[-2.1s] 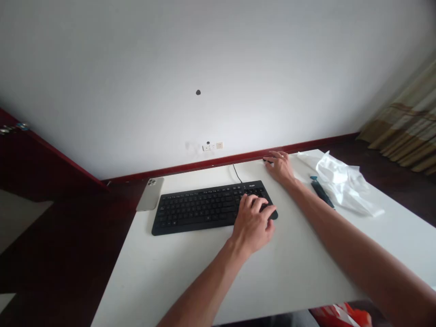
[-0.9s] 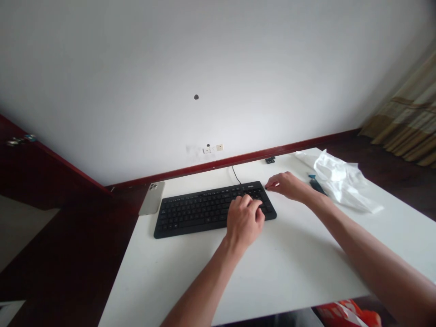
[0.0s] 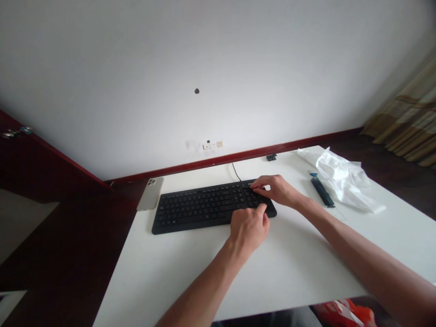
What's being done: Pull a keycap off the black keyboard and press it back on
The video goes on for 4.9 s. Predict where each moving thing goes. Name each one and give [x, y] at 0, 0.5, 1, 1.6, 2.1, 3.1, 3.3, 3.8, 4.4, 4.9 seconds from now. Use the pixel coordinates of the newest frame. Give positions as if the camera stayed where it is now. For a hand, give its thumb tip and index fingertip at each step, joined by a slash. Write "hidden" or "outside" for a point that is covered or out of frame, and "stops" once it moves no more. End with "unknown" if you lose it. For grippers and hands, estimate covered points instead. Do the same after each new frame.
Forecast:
left hand: [264, 214]/[266, 207] [287, 239]/[288, 240] [286, 238]/[291, 236] [286, 237]/[293, 234] [283, 230]/[288, 227] [267, 217]/[263, 195] [276, 224]/[278, 205] [283, 229]/[289, 226] [259, 205]/[253, 191] [264, 210]/[252, 191]
right hand: [255, 190]/[252, 190] [257, 189]/[253, 190] [255, 191]/[252, 195] [261, 193]/[257, 199] [261, 190]/[253, 196] [278, 163]/[272, 155] [278, 163]/[271, 156] [279, 163]/[270, 158] [286, 189]/[275, 183] [324, 196]/[332, 193]

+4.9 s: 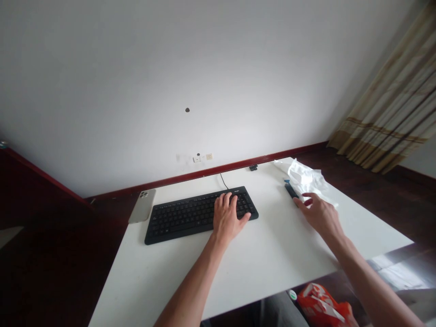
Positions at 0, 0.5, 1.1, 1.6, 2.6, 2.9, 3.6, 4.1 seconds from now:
dark pen-shaped keycap puller tool: [294, 193] [279, 192] [257, 179] [252, 177] stops
left hand: [248, 213]/[238, 197] [249, 214]/[238, 197] [251, 220]/[239, 197] [250, 224]/[239, 197] [250, 224]/[239, 197] [250, 223]/[239, 197] [247, 219]/[239, 198] [252, 223]/[242, 199]
right hand: [295, 198]/[302, 196] [283, 198]/[282, 200] [244, 182]/[247, 180] [243, 185]/[243, 183] [242, 192]/[243, 189] stops

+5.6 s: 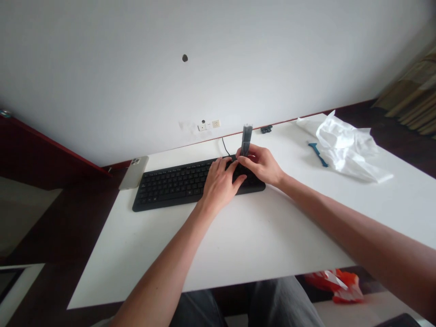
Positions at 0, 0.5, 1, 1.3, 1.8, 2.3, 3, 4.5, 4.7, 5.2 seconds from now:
dark pen-shaped keycap puller tool: [246, 143] [239, 152] [245, 148] [251, 149] [250, 158] [252, 164] [265, 154] [251, 141] stops
left hand: [244, 175]/[241, 162] [243, 176]/[237, 163] [240, 175]/[240, 164] [243, 171]/[247, 171] [240, 171]/[252, 167] [239, 172]/[254, 164] [243, 169]/[253, 161] [246, 158]/[244, 151] [245, 159]/[244, 152] [248, 162]/[244, 152]
right hand: [239, 158]/[238, 158] [235, 163]/[232, 162] [234, 155]/[230, 155] [239, 148]/[240, 158] [237, 154]/[248, 170] [238, 158]/[249, 174] [251, 151]/[256, 159] [248, 139]/[246, 136] [249, 139]/[251, 129] [251, 137]/[251, 134]

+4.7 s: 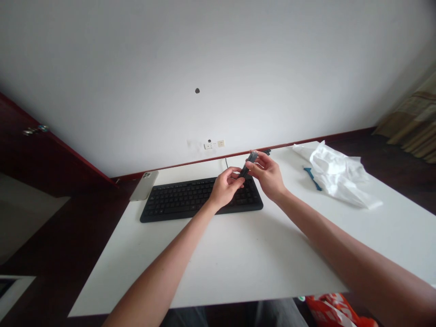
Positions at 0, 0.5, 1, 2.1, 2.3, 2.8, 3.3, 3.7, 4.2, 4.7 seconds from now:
dark pen-shaped keycap puller tool: [249, 165] [249, 166] [283, 172] [293, 177] stops
small black keycap: hidden [240, 181] [241, 186] [235, 177] [235, 178] stops
left hand: [245, 179]/[243, 173] [247, 182]/[244, 173] [247, 188]/[248, 185] [231, 179]/[237, 167] [237, 180]/[240, 168] [240, 181]/[240, 172] [228, 181]/[234, 181] [220, 178]/[232, 178] stops
right hand: [247, 163]/[250, 154] [249, 161]/[250, 158] [279, 168]/[278, 160] [240, 179]/[238, 177] [238, 179]/[237, 178] [238, 183]/[236, 179] [247, 178]/[243, 180] [243, 179]/[236, 180] [238, 181]/[232, 182] [243, 185]/[234, 186]

